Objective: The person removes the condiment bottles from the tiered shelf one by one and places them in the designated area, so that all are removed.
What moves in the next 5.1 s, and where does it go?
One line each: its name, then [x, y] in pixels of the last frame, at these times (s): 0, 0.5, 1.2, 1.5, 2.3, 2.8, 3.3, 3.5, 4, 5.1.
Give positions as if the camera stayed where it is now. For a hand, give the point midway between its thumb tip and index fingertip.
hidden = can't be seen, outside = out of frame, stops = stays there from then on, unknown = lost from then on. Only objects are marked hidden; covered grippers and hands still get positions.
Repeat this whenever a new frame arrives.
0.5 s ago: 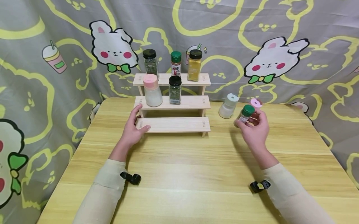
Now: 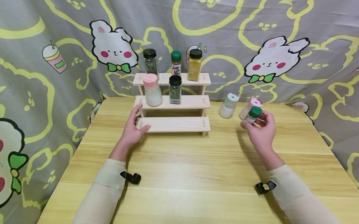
small green-capped spice bottle with white label: [252, 117] [260, 119] [269, 118] [271, 118] [273, 116] [273, 115] stops
right hand: [252, 116] [260, 118] [269, 118] [271, 118] [275, 115] [275, 114] [274, 112] [274, 112] [274, 113] [273, 123]

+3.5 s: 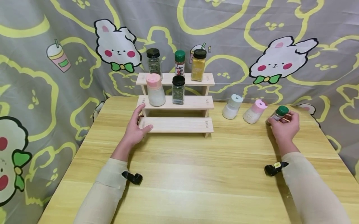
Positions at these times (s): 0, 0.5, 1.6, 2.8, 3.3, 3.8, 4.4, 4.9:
right hand: [279, 114] [279, 114] [278, 125] [257, 125] [248, 120] [238, 115] [228, 109] [217, 103]

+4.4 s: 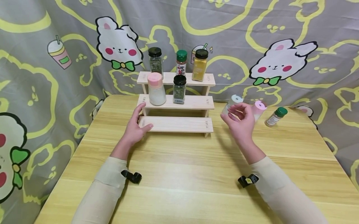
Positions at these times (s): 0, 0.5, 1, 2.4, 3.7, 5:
black-capped glass jar of green herbs: [179, 90] [179, 90] [179, 90] [179, 90] [179, 90] [185, 96]
right hand: [229, 110] [218, 104] [206, 97] [180, 87] [178, 88] [184, 95]

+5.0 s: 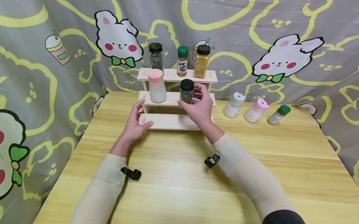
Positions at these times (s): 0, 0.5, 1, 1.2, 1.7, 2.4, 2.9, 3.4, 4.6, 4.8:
black-capped glass jar of green herbs: [186, 94] [192, 97] [200, 103] [204, 104] [216, 108] [231, 113] [235, 117] [236, 119] stops
right hand: [185, 92] [191, 97] [199, 102] [203, 103] [215, 107] [231, 112] [235, 117] [236, 119] [236, 121] [236, 122]

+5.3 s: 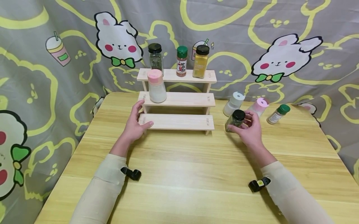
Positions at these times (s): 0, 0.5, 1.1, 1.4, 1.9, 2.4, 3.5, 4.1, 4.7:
right hand: [237, 119] [241, 118] [242, 111] [240, 107] [234, 101] [218, 99] [182, 91] [165, 86] [157, 84]

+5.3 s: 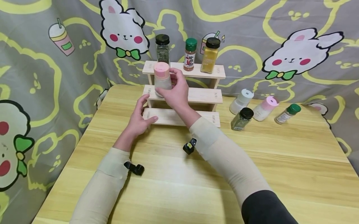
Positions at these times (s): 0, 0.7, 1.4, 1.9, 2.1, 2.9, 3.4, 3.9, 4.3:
large shaker with salmon-pink lid: [163, 79] [162, 79] [169, 81] [177, 85] [179, 87] [195, 96] [205, 102] [212, 107] [220, 112]
right hand: [162, 77] [161, 78] [168, 79] [176, 83] [179, 85] [196, 95] [206, 100] [214, 105] [222, 111]

